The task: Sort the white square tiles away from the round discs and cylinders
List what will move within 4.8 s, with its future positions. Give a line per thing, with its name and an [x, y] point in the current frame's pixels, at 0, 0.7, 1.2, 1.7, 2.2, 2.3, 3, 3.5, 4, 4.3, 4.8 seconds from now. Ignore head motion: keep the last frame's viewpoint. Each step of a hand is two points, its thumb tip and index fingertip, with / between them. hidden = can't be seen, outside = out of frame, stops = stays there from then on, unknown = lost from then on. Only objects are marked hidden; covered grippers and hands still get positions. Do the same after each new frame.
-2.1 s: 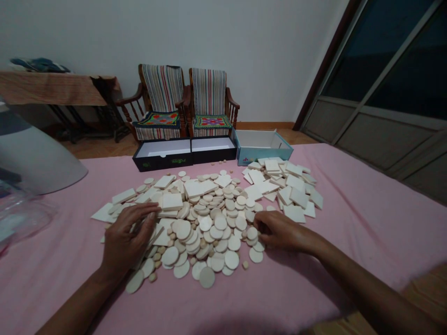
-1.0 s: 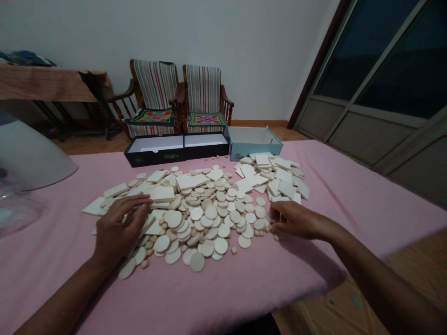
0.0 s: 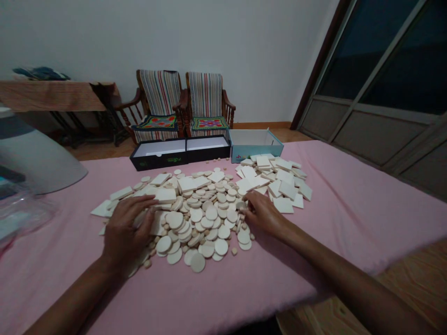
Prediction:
round white disc: hidden hidden hidden hidden [235, 243] [235, 243] [235, 243] [235, 243] [233, 242] [227, 202] hidden
left hand: [155, 212]/[160, 204] [245, 243]/[252, 235] [222, 208]/[226, 205] [209, 196]/[212, 192] [197, 205]/[198, 194] [192, 213]/[195, 204] [185, 214]/[189, 206] stops
right hand: [247, 210]/[244, 207] [247, 187]/[245, 186] [266, 223]/[264, 215] [241, 215]/[235, 209] [245, 236]/[243, 233] [250, 265]/[244, 259] [239, 207]/[234, 208] [223, 173]/[221, 173] [239, 248]/[232, 245] [233, 209]/[228, 208] [240, 247]/[233, 249]

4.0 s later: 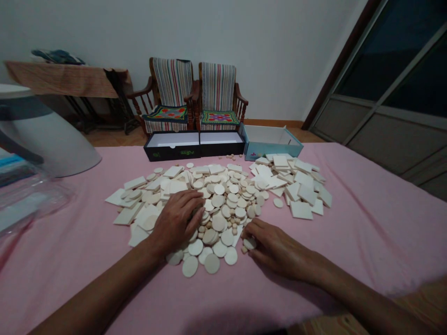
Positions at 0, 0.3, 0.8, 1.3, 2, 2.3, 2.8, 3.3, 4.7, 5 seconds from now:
white square tile: [216, 169] [216, 169] [216, 169] [216, 169] [216, 169] [216, 169] [216, 169] [196, 172] [218, 162] [276, 157]
round white disc: [249, 244] [243, 202] hidden hidden hidden hidden hidden hidden hidden hidden
right hand: [257, 252]/[249, 247] [252, 209]/[246, 208] [258, 251]/[250, 252] [251, 219]/[247, 221] [249, 239]/[245, 237] [247, 238]/[245, 240] [235, 163]/[233, 162] [203, 175]/[199, 171] [220, 167]/[219, 159] [273, 162]/[273, 154]

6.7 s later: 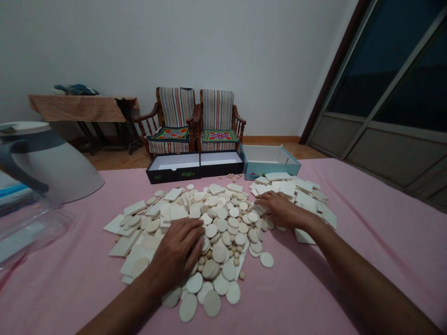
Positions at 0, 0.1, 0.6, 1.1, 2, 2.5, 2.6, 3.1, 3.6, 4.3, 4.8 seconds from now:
white square tile: [235, 187] [235, 187] [235, 187] [235, 187] [235, 187] [235, 187] [235, 187] [234, 183] [272, 176] [274, 178] hidden
right hand: [270, 212]/[256, 205] [267, 212]/[255, 208] [281, 192]/[277, 187] [283, 197]/[278, 196] [269, 232]/[263, 227] [227, 212]/[224, 204] [232, 192]/[230, 190] [235, 187]/[238, 183] [276, 185]/[276, 174] [254, 196]/[251, 191] [226, 198]/[228, 192]

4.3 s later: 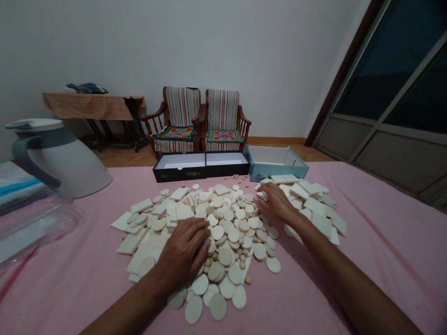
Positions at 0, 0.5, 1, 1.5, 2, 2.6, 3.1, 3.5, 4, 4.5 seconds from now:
white square tile: hidden hidden [212, 185] [212, 187] [293, 182] [300, 194] stops
right hand: [260, 198]/[257, 192] [232, 199]/[233, 193] [218, 205]/[217, 193] [222, 192]/[219, 194] [297, 175]/[294, 172] [254, 229]/[245, 220] [260, 248]/[255, 257] [261, 256]/[253, 248] [258, 256]/[248, 244] [256, 255]/[244, 243]

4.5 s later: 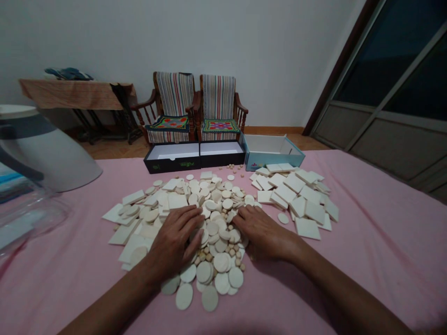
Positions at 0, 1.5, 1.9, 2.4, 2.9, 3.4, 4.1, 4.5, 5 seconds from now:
white square tile: [206, 175] [206, 175] [206, 175] [206, 175] [217, 171] [287, 172] [289, 170] hidden hidden
left hand: [199, 231]/[206, 220] [199, 230]/[206, 220] [198, 232]/[205, 224] [189, 226]/[196, 222] [188, 231]/[191, 233] [191, 230]/[194, 231] stops
right hand: [249, 243]/[238, 231] [279, 189]/[276, 176] [238, 205]/[236, 202] [215, 180]/[211, 171] [218, 178]/[221, 168] [279, 171]/[279, 165] [228, 198]/[227, 192] [200, 206]/[206, 189] [214, 181]/[215, 183]

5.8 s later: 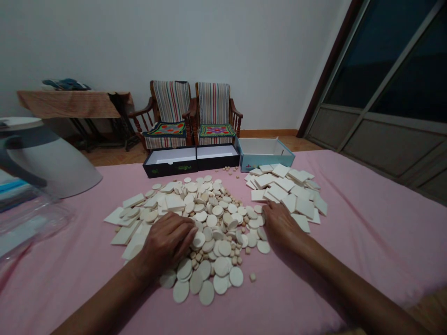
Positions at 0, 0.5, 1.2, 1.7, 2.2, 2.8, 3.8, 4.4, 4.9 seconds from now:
left hand: [194, 230]/[197, 232] [205, 261]/[211, 239] [234, 277]/[238, 248] [218, 262]/[222, 239] [215, 255]/[219, 233] [211, 246]/[217, 231] [246, 259]/[250, 240] [218, 225]/[217, 216] [170, 203]/[174, 189]
right hand: [269, 218]/[262, 217] [249, 233]/[246, 208] [233, 251]/[228, 217] [222, 242]/[215, 214] [235, 230]/[230, 204] [242, 231]/[234, 211] [246, 218]/[238, 210] stops

